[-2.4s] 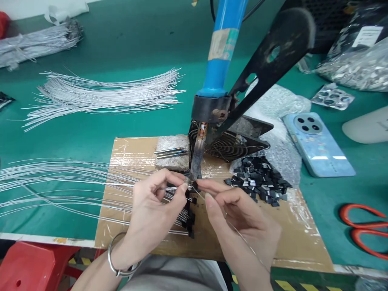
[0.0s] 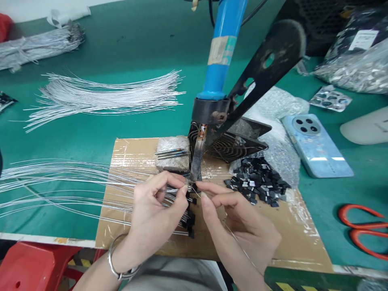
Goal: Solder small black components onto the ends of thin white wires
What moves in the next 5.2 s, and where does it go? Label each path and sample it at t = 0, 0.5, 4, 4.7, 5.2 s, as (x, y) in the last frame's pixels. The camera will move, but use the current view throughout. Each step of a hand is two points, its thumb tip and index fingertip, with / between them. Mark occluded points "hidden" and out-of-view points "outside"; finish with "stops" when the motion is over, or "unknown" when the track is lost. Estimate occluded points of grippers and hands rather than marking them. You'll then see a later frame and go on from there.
thin silver solder wire: (231, 232) (231, 232) (271, 220) (225, 250) (238, 241)
small black component: (194, 187) (194, 187) (195, 201) stops
right hand: (203, 199)/(206, 211) (202, 199)/(205, 209) (294, 211)/(250, 210) (193, 227)/(195, 243) (208, 222)/(211, 238)

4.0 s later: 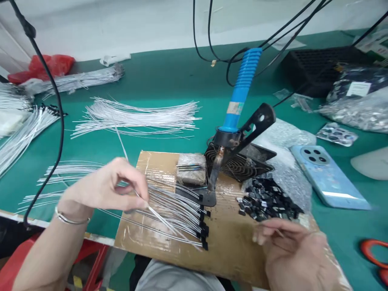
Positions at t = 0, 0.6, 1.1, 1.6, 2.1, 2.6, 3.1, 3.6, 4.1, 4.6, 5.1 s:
thin silver solder wire: (285, 237) (240, 254) (253, 249) (239, 245) (238, 251) (242, 258) (244, 260) (252, 267) (251, 253) (253, 259) (250, 247)
pair of thin white wires: hidden (140, 192) (140, 197) (130, 204) (130, 196) (130, 195) (130, 195) stops
right hand: (306, 230)/(264, 227) (211, 230)/(212, 246) (224, 229)/(226, 245) (216, 229)/(215, 241) (216, 230)/(211, 238) (214, 238)/(208, 239) (218, 241)/(211, 248) (218, 240)/(215, 246) (234, 231)/(216, 229) (215, 236)/(208, 235) (229, 225)/(220, 223)

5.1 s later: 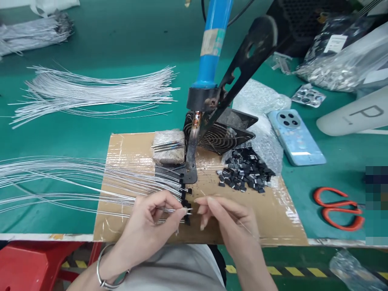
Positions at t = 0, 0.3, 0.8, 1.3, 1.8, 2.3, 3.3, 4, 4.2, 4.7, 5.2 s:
thin silver solder wire: (227, 220) (220, 218) (220, 217) (224, 216) (222, 214) (221, 214) (220, 215) (220, 212) (223, 212) (223, 211) (223, 215)
pair of thin white wires: (98, 192) (98, 192) (99, 192) (99, 193) (99, 194) (100, 198) stops
left hand: (183, 209)/(181, 219) (182, 206)/(181, 217) (182, 206)/(182, 218) (183, 210)/(182, 221) (183, 205)/(184, 218) (184, 202)/(184, 213) (181, 200)/(182, 208) (182, 201)/(183, 210) (183, 204)/(184, 211) (183, 203)/(183, 211) (183, 198)/(183, 207)
right hand: (207, 201)/(198, 202) (196, 209)/(188, 206) (195, 208)/(191, 210) (196, 210)/(191, 214) (197, 206)/(192, 209) (197, 203)/(192, 206) (193, 204)/(189, 202) (195, 204)/(191, 205) (197, 204)/(193, 209) (198, 205)/(192, 206) (203, 201)/(195, 200)

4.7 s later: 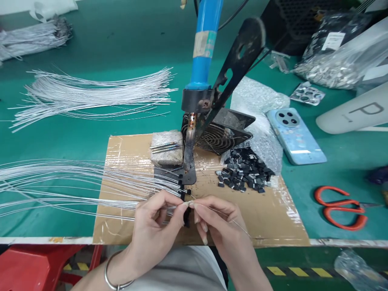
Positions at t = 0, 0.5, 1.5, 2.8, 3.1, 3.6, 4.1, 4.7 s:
thin silver solder wire: (222, 213) (222, 216) (247, 212) (228, 214) (227, 215) (220, 216) (222, 209) (223, 205)
pair of thin white wires: (98, 200) (99, 202) (99, 202) (102, 194) (102, 193) (100, 188) (99, 182) (98, 180)
small black component: hidden hidden (217, 191) (191, 196) (192, 195) (189, 188) (187, 178) (188, 175)
left hand: (181, 204)/(182, 213) (181, 200)/(182, 209) (180, 198)/(182, 203) (184, 199)/(186, 209) (184, 196)/(185, 205) (182, 189)/(182, 195) (179, 179)/(180, 184) (179, 175)/(180, 179)
right hand: (196, 206)/(191, 208) (202, 203)/(193, 201) (217, 189)/(221, 187) (194, 195)/(193, 198) (202, 194)/(193, 194) (217, 196)/(216, 214) (199, 185)/(204, 200) (198, 181)/(205, 197)

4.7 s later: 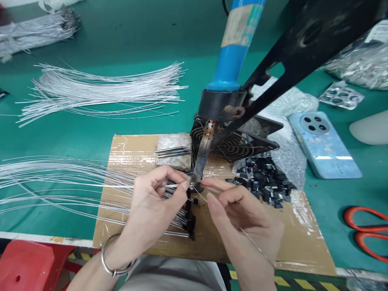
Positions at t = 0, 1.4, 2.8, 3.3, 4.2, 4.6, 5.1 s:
thin silver solder wire: (239, 226) (235, 226) (234, 230) (233, 229) (231, 230) stops
right hand: (209, 193)/(216, 213) (207, 195)/(214, 214) (205, 198)/(210, 212) (204, 197)/(208, 210) (203, 198)/(206, 208) stops

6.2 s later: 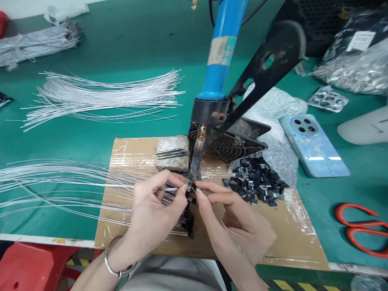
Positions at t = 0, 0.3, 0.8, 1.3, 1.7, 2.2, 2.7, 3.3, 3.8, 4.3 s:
thin silver solder wire: (224, 226) (224, 226) (223, 226) (223, 226) (266, 207) (277, 206) (282, 211) (275, 204) (278, 208) (269, 210)
pair of thin white wires: (98, 184) (98, 185) (98, 185) (98, 186) (99, 187) (97, 191) (97, 192) (96, 193) (96, 192) (95, 206)
small black component: (193, 187) (193, 187) (192, 186) (191, 187) (189, 194) (186, 196) (188, 198) (188, 204) (188, 209) (197, 211)
left hand: (184, 186)/(187, 193) (184, 187)/(187, 194) (185, 187)/(187, 194) (184, 187)/(186, 194) (178, 191)/(178, 199) (174, 196)/(174, 203) (175, 198)/(175, 206) (175, 202)/(176, 210) (176, 205)/(180, 212) (134, 148)/(139, 148)
right hand: (199, 198)/(200, 205) (198, 198)/(200, 202) (198, 198)/(200, 204) (197, 199)/(199, 204) (287, 193)/(245, 192) (302, 201)/(252, 188) (313, 206)/(265, 197) (288, 196)/(252, 191) (295, 199)/(253, 196) (289, 199)/(252, 198)

